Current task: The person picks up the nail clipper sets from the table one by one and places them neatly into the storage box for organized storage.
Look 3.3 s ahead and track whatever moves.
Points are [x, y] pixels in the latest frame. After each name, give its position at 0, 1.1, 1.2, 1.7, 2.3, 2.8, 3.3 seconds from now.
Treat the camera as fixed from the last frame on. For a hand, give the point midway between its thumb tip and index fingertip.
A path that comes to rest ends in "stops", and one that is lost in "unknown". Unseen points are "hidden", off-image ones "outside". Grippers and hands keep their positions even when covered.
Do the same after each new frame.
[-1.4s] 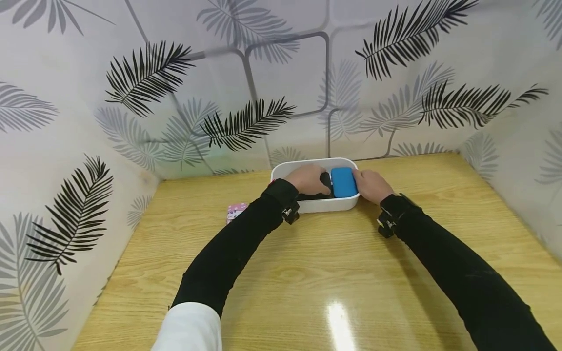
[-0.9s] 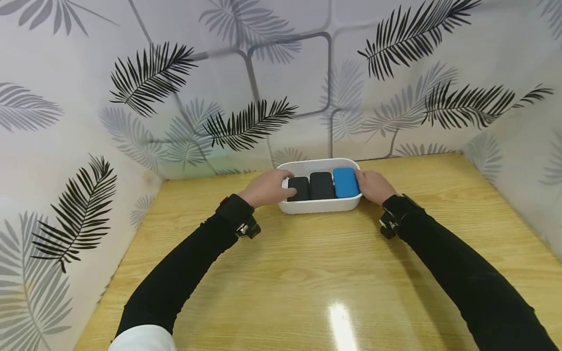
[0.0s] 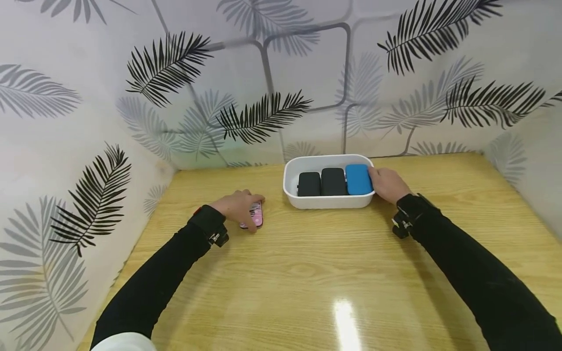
pink patterned nail clipper case: [252, 214] [306, 173] [308, 176] [312, 182] stops
left hand: [265, 210] [312, 173] [314, 175] [318, 181] [316, 184] [312, 175] [289, 171]

